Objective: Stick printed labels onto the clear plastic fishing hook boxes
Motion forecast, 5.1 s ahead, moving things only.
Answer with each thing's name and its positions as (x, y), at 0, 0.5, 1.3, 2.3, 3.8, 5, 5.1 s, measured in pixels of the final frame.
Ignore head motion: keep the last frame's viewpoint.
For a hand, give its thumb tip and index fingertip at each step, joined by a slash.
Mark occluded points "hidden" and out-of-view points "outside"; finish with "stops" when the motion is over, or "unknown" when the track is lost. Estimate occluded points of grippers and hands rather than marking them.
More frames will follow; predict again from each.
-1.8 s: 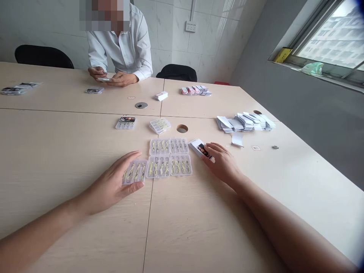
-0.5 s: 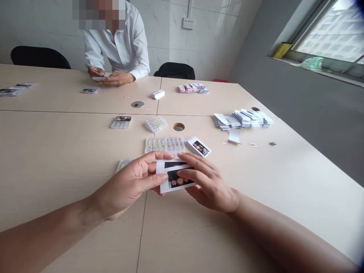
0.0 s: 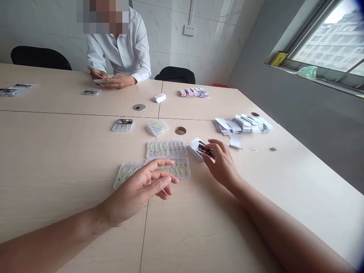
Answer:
black printed label on white backing: (205, 150) (203, 153) (210, 160) (199, 153) (195, 164) (179, 194) (179, 194)
small stack of printed labels: (196, 149) (196, 149) (204, 165) (199, 163) (194, 146) stops
left hand: (170, 174)/(172, 165) (172, 177)/(175, 168) (174, 181)/(177, 174) (173, 182)/(177, 175) (171, 176)/(173, 165) (172, 194)/(176, 186) (172, 193)/(175, 188)
right hand: (201, 155)/(202, 151) (198, 156)/(201, 151) (205, 161)/(205, 159) (202, 156)/(201, 146) (197, 161)/(196, 147) (187, 191)/(183, 188) (186, 191)/(182, 190)

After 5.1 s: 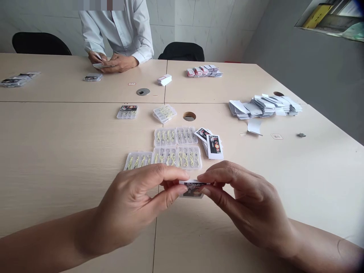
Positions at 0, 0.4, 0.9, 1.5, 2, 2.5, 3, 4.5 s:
black printed label on white backing: (193, 189) (193, 191) (197, 208) (189, 190) (189, 198) (187, 195) (189, 194) (183, 196)
left hand: (185, 187)/(189, 181) (185, 193)/(185, 194) (190, 200)/(183, 207) (190, 211)/(191, 215) (193, 220)/(199, 230) (190, 220)/(193, 229) (189, 214)/(185, 226) (180, 193)/(185, 187)
right hand: (201, 185)/(197, 185) (201, 187)/(205, 195) (199, 191)/(207, 195) (197, 213)/(197, 206) (196, 219)/(197, 218) (200, 214)/(203, 224) (206, 204)/(211, 218) (203, 211)/(201, 211)

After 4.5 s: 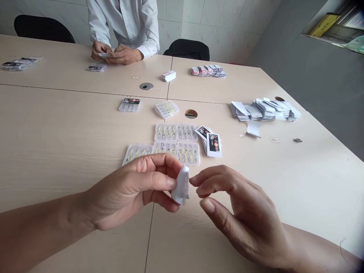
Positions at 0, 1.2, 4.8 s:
black printed label on white backing: (182, 186) (190, 209) (193, 178)
left hand: (180, 183)/(185, 178) (184, 185)/(187, 176) outside/(164, 255)
right hand: (200, 200)/(198, 199) (201, 207)/(196, 182) (193, 169)/(195, 164)

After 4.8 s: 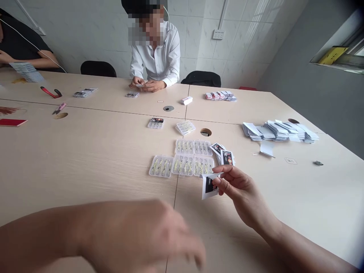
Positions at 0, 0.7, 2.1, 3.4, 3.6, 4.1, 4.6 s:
clear plastic fishing hook box: (162, 166) (153, 171) (196, 183) (196, 183) (196, 182) stops
black printed label on white backing: (211, 185) (212, 196) (216, 193) (212, 194) stops
left hand: (188, 272)/(190, 243) (156, 184)/(153, 158) (203, 196)/(213, 175) (207, 183)/(215, 178) (207, 183)/(216, 178) (208, 182)/(219, 177) (205, 180)/(220, 177)
right hand: (212, 176)/(213, 174) (211, 183)/(211, 187) (220, 195)/(213, 185) (214, 197)/(206, 181) stops

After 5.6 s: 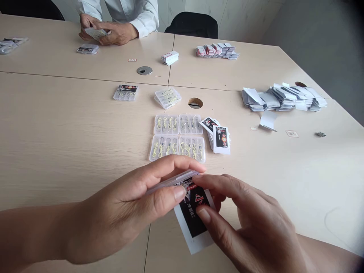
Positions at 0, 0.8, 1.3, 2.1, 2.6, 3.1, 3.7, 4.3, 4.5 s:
clear plastic fishing hook box: (171, 186) (167, 192) (166, 196) (171, 198) (170, 198) (168, 195) stops
black printed label on white backing: (195, 209) (197, 207) (197, 209) (193, 215) (191, 213) (187, 205) (182, 201) stops
left hand: (184, 186)/(209, 178) (181, 178)/(203, 171) (185, 182)/(206, 173) (197, 198)/(210, 190) (194, 195)/(205, 189) (192, 190)/(198, 184) (189, 186)/(197, 184) (195, 189)/(196, 186) (195, 194)/(194, 185)
right hand: (199, 202)/(193, 184) (213, 196)/(203, 189) (209, 205)/(198, 196) (207, 204)/(216, 216) (208, 202)/(216, 214) (209, 200)/(215, 213) (213, 201)/(214, 216) (209, 202)/(205, 216) (208, 201)/(203, 216)

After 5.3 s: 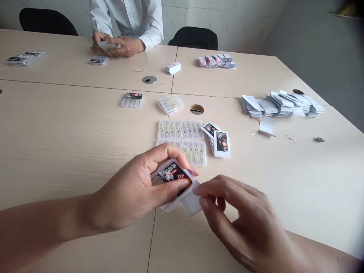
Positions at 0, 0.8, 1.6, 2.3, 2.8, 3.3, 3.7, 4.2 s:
clear plastic fishing hook box: (172, 186) (176, 202) (176, 208) (174, 202) (172, 200) (171, 198) stops
black printed label on white backing: (175, 177) (182, 194) (181, 199) (176, 200) (175, 197) (173, 196) (173, 194) (171, 193)
left hand: (196, 177)/(188, 174) (198, 192)/(201, 172) (200, 219)/(214, 181) (193, 209)/(209, 184) (192, 202)/(205, 182) (193, 202)/(204, 183) (191, 199)/(203, 179) (190, 196)/(200, 178)
right hand: (206, 199)/(198, 204) (203, 192)/(197, 193) (204, 196)/(202, 200) (204, 198)/(199, 201) (208, 199)/(200, 200) (211, 199)/(195, 203) (210, 201)/(195, 200) (214, 203)/(194, 205)

